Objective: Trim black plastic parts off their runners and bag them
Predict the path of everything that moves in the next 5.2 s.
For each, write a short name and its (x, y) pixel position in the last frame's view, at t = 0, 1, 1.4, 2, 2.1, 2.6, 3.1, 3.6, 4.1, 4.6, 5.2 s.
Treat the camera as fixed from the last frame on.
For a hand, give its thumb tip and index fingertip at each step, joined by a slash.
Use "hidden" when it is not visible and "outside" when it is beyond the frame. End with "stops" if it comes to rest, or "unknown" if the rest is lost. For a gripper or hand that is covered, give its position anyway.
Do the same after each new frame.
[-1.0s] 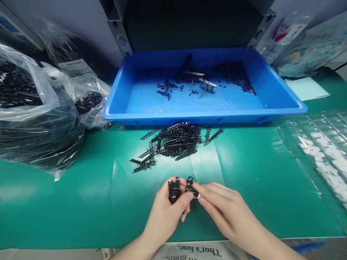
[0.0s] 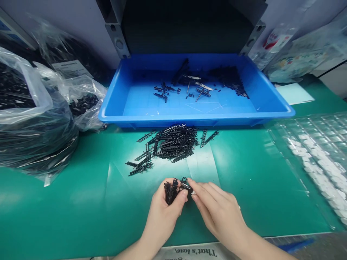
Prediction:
white-handled craft knife: (192, 192) (212, 188) (204, 185) (196, 198) (196, 199) (192, 198) (215, 143) (227, 180) (206, 188) (197, 196) (195, 193)
bunch of black plastic strips: (172, 191) (174, 196) (173, 193) (171, 193) (171, 194) (171, 196) (171, 190) (165, 189) (172, 191) stops
black ladder-shaped plastic strip: (211, 137) (196, 212) (191, 189) (187, 190) (187, 190) (185, 189) hidden hidden hidden hidden hidden
black ladder-shaped plastic strip: (203, 139) (203, 139) (203, 139) (203, 139) (203, 139) (203, 139) (203, 142) (208, 186) (188, 185) stops
left hand: (185, 187)/(179, 192) (192, 199)/(188, 195) (193, 197)/(187, 193) (188, 193)/(184, 190) (188, 193)/(184, 190) (187, 192)/(184, 192) (188, 188)/(186, 189) (180, 182)/(176, 192) (192, 191)/(190, 195) (191, 192)/(190, 189) (192, 192)/(190, 190)
right hand: (197, 194)/(186, 181) (195, 196)/(206, 206) (202, 186)/(190, 181) (199, 200)/(186, 186) (200, 199)/(186, 186) (198, 201)/(186, 187) (211, 144)/(204, 138) (214, 182)/(212, 181) (203, 191)/(192, 176) (200, 197)/(185, 183) (199, 195)/(186, 181)

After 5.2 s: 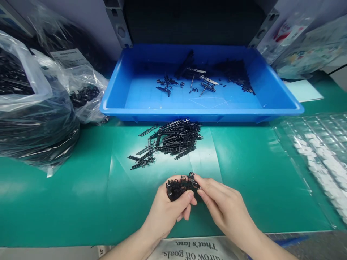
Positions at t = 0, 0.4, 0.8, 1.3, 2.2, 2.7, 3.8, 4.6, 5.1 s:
white-handled craft knife: (198, 188) (199, 181) (186, 152) (187, 152) (192, 176) (188, 183) (202, 149) (140, 123) (69, 94)
large clear bag of black parts: (33, 107) (33, 107) (33, 107) (33, 107) (33, 107) (33, 107) (33, 107) outside outside
bunch of black plastic strips: (176, 188) (173, 184) (157, 180) (152, 181) (163, 179) (165, 182) (159, 182) hidden hidden
black ladder-shaped plastic strip: (191, 181) (184, 176) hidden hidden hidden hidden hidden hidden hidden
black ladder-shaped plastic strip: hidden hidden (177, 153) (176, 153) (179, 172) (180, 175) hidden hidden hidden
left hand: (195, 187)/(193, 185) (190, 182)/(189, 182) (169, 174)/(170, 173) (169, 173)/(165, 177) (181, 178)/(179, 178) (182, 179)/(178, 179) (178, 177)/(174, 192) outside outside
right hand: (202, 190)/(189, 176) (202, 184)/(191, 170) (183, 153)/(181, 149) (176, 152)/(185, 161) (189, 178)/(179, 170) (191, 184)/(178, 172) (193, 150)/(205, 158) unknown

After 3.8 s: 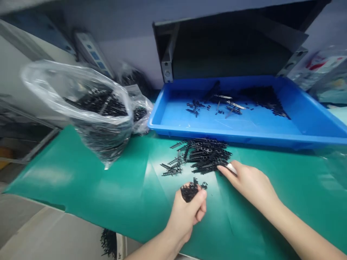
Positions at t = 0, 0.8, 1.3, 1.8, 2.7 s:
white-handled craft knife: (231, 168) (181, 139) (145, 117) (106, 69) (114, 23)
large clear bag of black parts: (97, 116) (109, 122) (113, 121) (99, 130) (92, 132)
left hand: (208, 189)/(204, 204) (98, 93)/(90, 76) (56, 81)/(58, 85) outside outside

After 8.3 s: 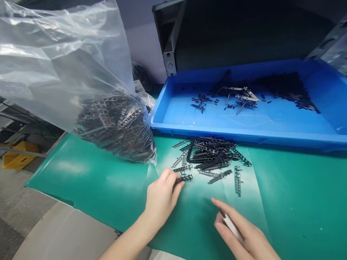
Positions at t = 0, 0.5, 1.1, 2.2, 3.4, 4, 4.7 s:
white-handled craft knife: (232, 227) (243, 215) (224, 222) (252, 191) (226, 217) (234, 207) (261, 210)
bunch of black plastic strips: (204, 218) (202, 220) (196, 213) (197, 208) (197, 209) (193, 201) (200, 204)
black ladder-shaped plastic strip: (184, 178) (218, 214) (213, 208) hidden hidden hidden hidden
black ladder-shaped plastic strip: (238, 181) (238, 181) (238, 181) (238, 177) (216, 204) (204, 192) hidden
left hand: (180, 182)/(181, 182) (220, 224)/(219, 219) (216, 216)/(215, 215) (213, 205)/(205, 218) (215, 207)/(220, 206) (209, 196)/(208, 202) (218, 206)/(214, 210)
right hand: (218, 220)/(210, 200) (227, 210)/(219, 206) (230, 226)/(212, 203) (249, 191)/(253, 202) (231, 221)/(214, 197) (231, 203)/(222, 186) (248, 209)/(244, 217)

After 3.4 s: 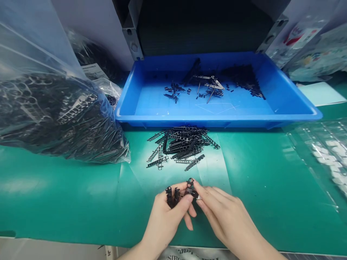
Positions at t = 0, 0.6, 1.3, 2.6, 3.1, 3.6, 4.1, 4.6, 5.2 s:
white-handled craft knife: (198, 197) (205, 186) (225, 184) (197, 197) (200, 180) (206, 187) (195, 195) (193, 198) (185, 187)
bunch of black plastic strips: (173, 197) (169, 190) (175, 192) (176, 197) (159, 195) (157, 192) (167, 195) (169, 196) (162, 193)
black ladder-shaped plastic strip: (190, 188) (179, 179) hidden hidden hidden hidden hidden hidden hidden
black ladder-shaped plastic strip: hidden hidden (201, 192) (189, 188) (170, 183) hidden hidden hidden hidden
black ladder-shaped plastic strip: (195, 162) (195, 162) (195, 162) (195, 162) (195, 162) (187, 187) (181, 188) (183, 190) (174, 187)
left hand: (189, 190)/(194, 188) (183, 182)/(183, 187) (191, 189)/(188, 194) (191, 193)/(189, 194) (172, 184)/(171, 193) (174, 189)/(175, 186) (185, 190)/(185, 192) (187, 194)/(183, 198) (174, 188)/(174, 194)
right hand: (202, 199)/(188, 181) (202, 184)/(195, 170) (215, 186)/(213, 193) (202, 199)/(191, 186) (196, 178)/(188, 167) (190, 190)/(195, 198) (198, 196)/(181, 184) (195, 199)/(182, 185) (189, 189)/(177, 179)

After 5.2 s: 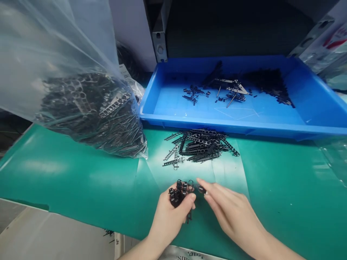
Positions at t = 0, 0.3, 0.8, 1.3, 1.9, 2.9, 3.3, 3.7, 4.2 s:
white-handled craft knife: (203, 191) (188, 164) (204, 189) (202, 195) (196, 199) (197, 178) (210, 193) (197, 195) (197, 195)
bunch of black plastic strips: (179, 194) (155, 191) (169, 191) (174, 190) (174, 194) (133, 181) (172, 192) stops
black ladder-shaped plastic strip: (173, 162) (172, 163) (186, 205) (191, 187) (189, 189) hidden hidden hidden hidden
black ladder-shaped plastic strip: hidden (175, 157) (175, 157) (175, 157) (175, 157) (177, 172) (189, 191) (187, 187) (188, 185)
left hand: (192, 190)/(191, 196) (165, 183)/(168, 189) (187, 199)/(179, 194) (193, 189)/(187, 187) (192, 194)/(187, 190) (148, 174)/(148, 180) (194, 198)/(190, 201) (191, 194)/(189, 189) (190, 192)/(190, 187)
right hand: (209, 194)/(195, 182) (185, 167)/(182, 158) (197, 191)/(198, 194) (204, 196)/(191, 185) (201, 200)/(190, 188) (194, 179)/(190, 178) (198, 191)/(188, 188) (200, 198)/(187, 185) (201, 196)/(188, 183)

